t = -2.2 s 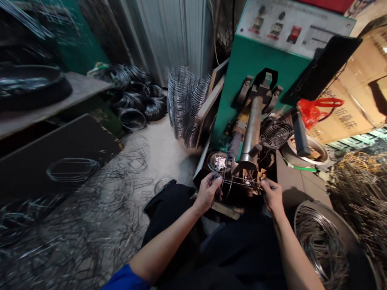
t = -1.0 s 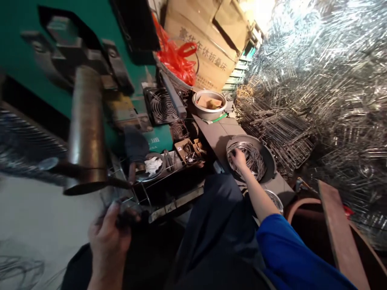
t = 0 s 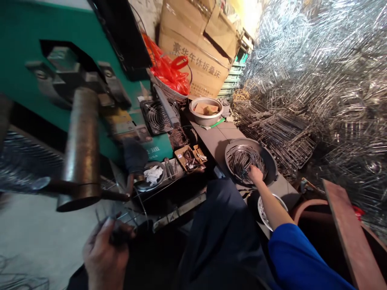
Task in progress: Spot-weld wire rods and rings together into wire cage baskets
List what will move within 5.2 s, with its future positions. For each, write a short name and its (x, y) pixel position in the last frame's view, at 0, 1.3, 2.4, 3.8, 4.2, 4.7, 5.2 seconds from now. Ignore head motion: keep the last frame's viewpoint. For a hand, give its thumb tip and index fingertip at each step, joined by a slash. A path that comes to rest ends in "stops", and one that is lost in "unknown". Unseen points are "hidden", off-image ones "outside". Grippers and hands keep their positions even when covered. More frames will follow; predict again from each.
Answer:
wire cage basket frame: (136, 203) (130, 232) (131, 218) (129, 203) (129, 205) (133, 220) (130, 221)
bent steel wire loop: (247, 169) (146, 215) (136, 200) (132, 184) (132, 186) (144, 214) (140, 216)
left hand: (119, 218)/(118, 224) (106, 262)/(115, 255) (105, 239)/(116, 235) (105, 222)/(116, 220) (104, 221)/(116, 219) (113, 247)/(123, 241) (110, 247)/(121, 242)
right hand: (249, 170)/(249, 169) (152, 201)/(171, 201) (159, 178)/(178, 182) (153, 162)/(174, 167) (153, 162)/(173, 167) (154, 194)/(175, 193) (151, 195)/(175, 192)

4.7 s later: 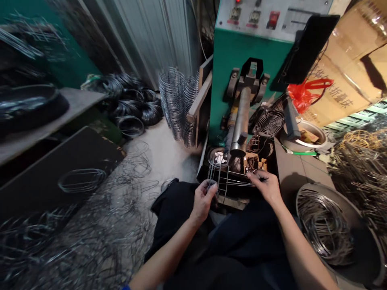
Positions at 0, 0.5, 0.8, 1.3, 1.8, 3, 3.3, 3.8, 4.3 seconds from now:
wire cage basket frame: (227, 180) (226, 178) (226, 178) (225, 176) (226, 175) (226, 176) (226, 175) (229, 178) (227, 220)
bent steel wire loop: (235, 181) (233, 181) (232, 180) (231, 178) (232, 177) (232, 178) (232, 178) (236, 177) (242, 225)
left hand: (216, 185)/(215, 186) (216, 184)/(214, 186) (217, 182)/(216, 185) (217, 180)/(216, 182) (217, 178)/(216, 181) (218, 179)/(217, 182) (218, 178)/(217, 180) (218, 178)/(217, 177) (205, 209)/(203, 188)
right hand: (248, 174)/(257, 185) (246, 174)/(259, 185) (245, 173)/(257, 183) (245, 170)/(256, 180) (244, 168)/(258, 178) (245, 168)/(258, 178) (245, 167)/(258, 177) (252, 167)/(261, 178) (260, 204)/(257, 198)

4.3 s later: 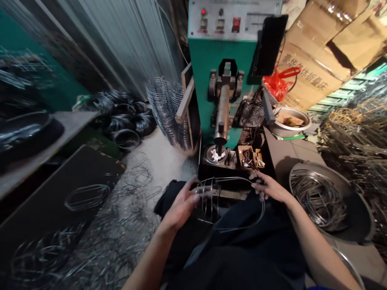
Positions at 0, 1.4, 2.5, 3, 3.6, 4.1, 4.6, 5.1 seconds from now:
wire cage basket frame: (223, 201) (213, 197) (218, 171) (218, 166) (220, 165) (221, 163) (220, 164) (219, 158)
bent steel wire loop: (236, 203) (226, 191) (224, 167) (222, 163) (224, 161) (226, 160) (225, 162) (223, 157)
left hand: (199, 191)/(198, 178) (207, 204)/(202, 192) (208, 172)/(204, 167) (209, 166)/(207, 161) (211, 163)/(210, 157) (211, 163)/(209, 158) (211, 164)/(210, 162) (209, 158)/(209, 157)
right hand: (251, 184)/(249, 180) (245, 180)/(245, 184) (235, 160)/(247, 164) (235, 156)/(246, 159) (236, 152)/(248, 157) (239, 151)/(248, 154) (237, 159)/(244, 165) (235, 154)/(241, 160)

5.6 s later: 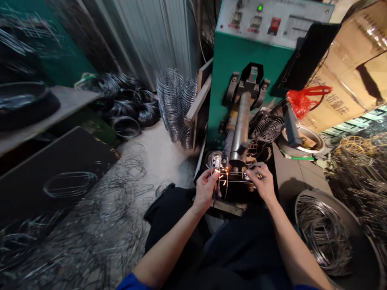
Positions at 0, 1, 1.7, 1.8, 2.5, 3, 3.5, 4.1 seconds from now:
wire cage basket frame: (227, 176) (229, 256) (226, 247) (226, 247) (229, 236) (229, 235) (230, 237) (226, 238)
bent steel wire loop: (233, 175) (231, 237) (229, 225) (228, 224) (229, 213) stops
left hand: (219, 172)/(217, 169) (218, 208)/(220, 202) (217, 192)/(217, 192) (216, 189)/(216, 190) (217, 176)/(216, 178) stops
right hand: (247, 171)/(253, 179) (238, 210)/(236, 204) (240, 195)/(235, 192) (239, 192)/(234, 192) (239, 180)/(236, 182) (239, 178)/(236, 181) (239, 179)/(237, 180) (244, 189)/(243, 192)

